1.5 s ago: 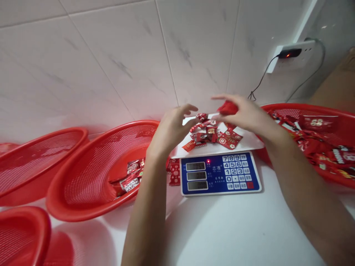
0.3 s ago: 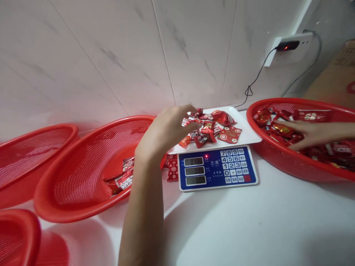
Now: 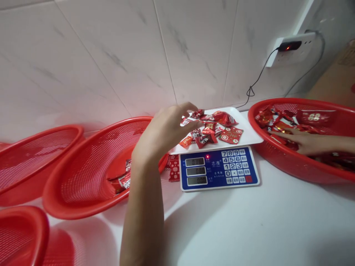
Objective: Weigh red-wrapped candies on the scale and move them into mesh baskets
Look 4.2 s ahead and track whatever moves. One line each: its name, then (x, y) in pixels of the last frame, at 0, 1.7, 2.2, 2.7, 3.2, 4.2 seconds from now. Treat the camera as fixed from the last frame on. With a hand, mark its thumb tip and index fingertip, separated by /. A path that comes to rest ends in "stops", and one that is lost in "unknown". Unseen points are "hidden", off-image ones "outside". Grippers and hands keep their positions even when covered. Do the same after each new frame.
orange-red candy with gold characters: (186, 141) hidden (247, 88) hidden hidden hidden
left hand: (200, 122)/(199, 114) (179, 73)/(172, 64) (240, 110)/(238, 94) (268, 132)/(251, 86) (210, 144)/(196, 105) (218, 149)/(209, 107)

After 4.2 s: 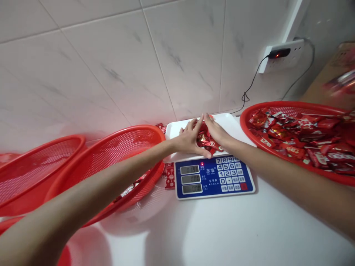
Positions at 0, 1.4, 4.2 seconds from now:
bunch of red-wrapped candies: (206, 139) (174, 109) outside
left hand: (212, 156)/(203, 114) (188, 118)/(185, 114) (200, 136)/(201, 136)
right hand: (202, 110)/(197, 116) (189, 155)/(182, 135) unknown

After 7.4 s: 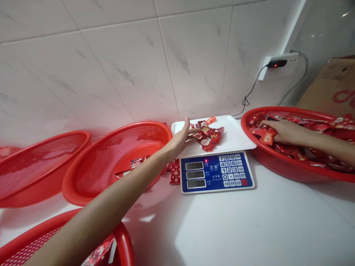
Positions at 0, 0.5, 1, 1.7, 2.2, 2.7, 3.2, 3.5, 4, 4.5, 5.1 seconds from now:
small orange-red candy: (266, 137) (220, 103) (210, 116) (232, 107) (247, 111) (225, 130) (229, 127) (231, 122) hidden hidden hidden
shiny red candy packet: hidden hidden hidden hidden (190, 136) (190, 136) (192, 135) (192, 135) (229, 126) (242, 120) (241, 121)
left hand: (190, 116)/(206, 129) (191, 115)/(203, 127) (182, 110)/(197, 122) (175, 110)/(191, 122) (174, 110)/(189, 120) (174, 109)/(187, 117) (195, 131)/(192, 122) (190, 139)/(192, 130) (228, 137)/(224, 126) (202, 144)/(202, 136) (191, 135)/(195, 130)
right hand: (265, 133)/(258, 128) (217, 108)/(211, 107) (203, 117)/(197, 116) (222, 105)/(213, 104) (230, 105)/(222, 106) (210, 137)/(210, 125) (212, 134)/(214, 123) (214, 121)/(215, 118) (220, 103)/(209, 131) (230, 106)/(225, 109) (227, 103)/(225, 110)

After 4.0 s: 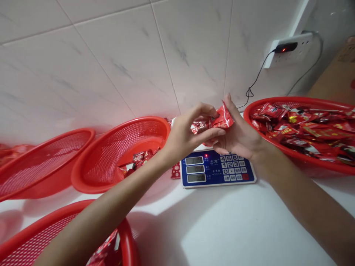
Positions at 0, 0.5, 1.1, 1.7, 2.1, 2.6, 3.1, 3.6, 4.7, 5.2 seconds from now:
bunch of red-wrapped candies: (202, 126) (202, 126) (202, 126) (202, 126) (202, 126) (202, 126) (202, 126) (202, 126) (208, 127) (210, 130)
shiny red candy packet: (223, 118) (240, 112) (238, 113) (240, 112) (253, 105) (257, 103) (266, 103) (271, 104) hidden hidden
dark red candy packet: hidden hidden hidden (204, 128) (207, 128) (226, 68) (260, 78) (256, 88) hidden hidden
left hand: (226, 131)/(221, 119) (201, 139)/(202, 130) (190, 129)/(195, 125) (206, 134)/(205, 122) (211, 130)/(205, 130) (220, 84)/(219, 75) (253, 88)/(249, 78) (249, 92)/(252, 85) (210, 109)/(205, 107) (216, 145)/(205, 112)
right hand: (215, 94)/(205, 125) (228, 97)/(224, 101) (225, 94)/(223, 102) (226, 95)/(221, 101) (235, 85)/(231, 93) (241, 79)/(234, 90) (254, 60)/(236, 86) (254, 65)/(243, 87) (216, 144)/(209, 106) (199, 118)/(200, 115)

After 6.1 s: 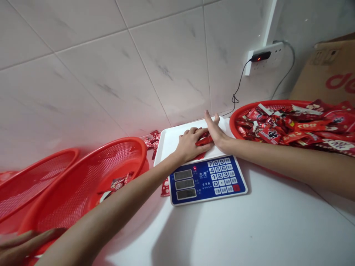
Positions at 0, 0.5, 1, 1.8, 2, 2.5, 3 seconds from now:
bunch of red-wrapped candies: (204, 140) (200, 136) (170, 119) (118, 199) (118, 214) (112, 215) (112, 215)
small orange candies: hidden (197, 154) (195, 156) (157, 168) hidden hidden hidden
handful of red and orange candies: hidden hidden hidden hidden hidden (275, 129) (284, 111)
left hand: (210, 145)/(208, 131) (204, 137)/(208, 130) (178, 113)/(176, 112) (129, 193)/(143, 186) (103, 210)/(117, 202) (116, 179)/(131, 176) (173, 163)/(178, 161)
right hand: (201, 111)/(214, 113) (210, 104)/(207, 116) (188, 157)/(187, 127) (144, 168)/(154, 166) (104, 201)/(109, 195) (263, 140)/(258, 123) (269, 118)/(273, 114)

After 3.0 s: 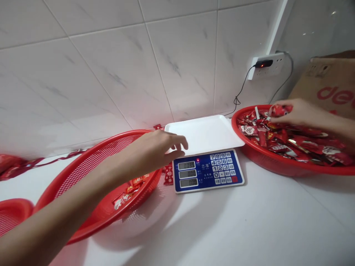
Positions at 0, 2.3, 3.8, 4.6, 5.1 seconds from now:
handful of red and orange candies: (280, 112) (197, 141) stops
handful of dark red candies: hidden (300, 110) (192, 131) (192, 131) (195, 129)
left hand: (182, 149)/(185, 149) (168, 144)/(167, 143) (189, 112)/(191, 115) (195, 115)/(195, 118) (199, 139)/(197, 127)
right hand: (267, 118)/(271, 114) (287, 116)/(288, 114) (211, 124)/(211, 110) (214, 139)/(206, 135) (220, 138)/(213, 128)

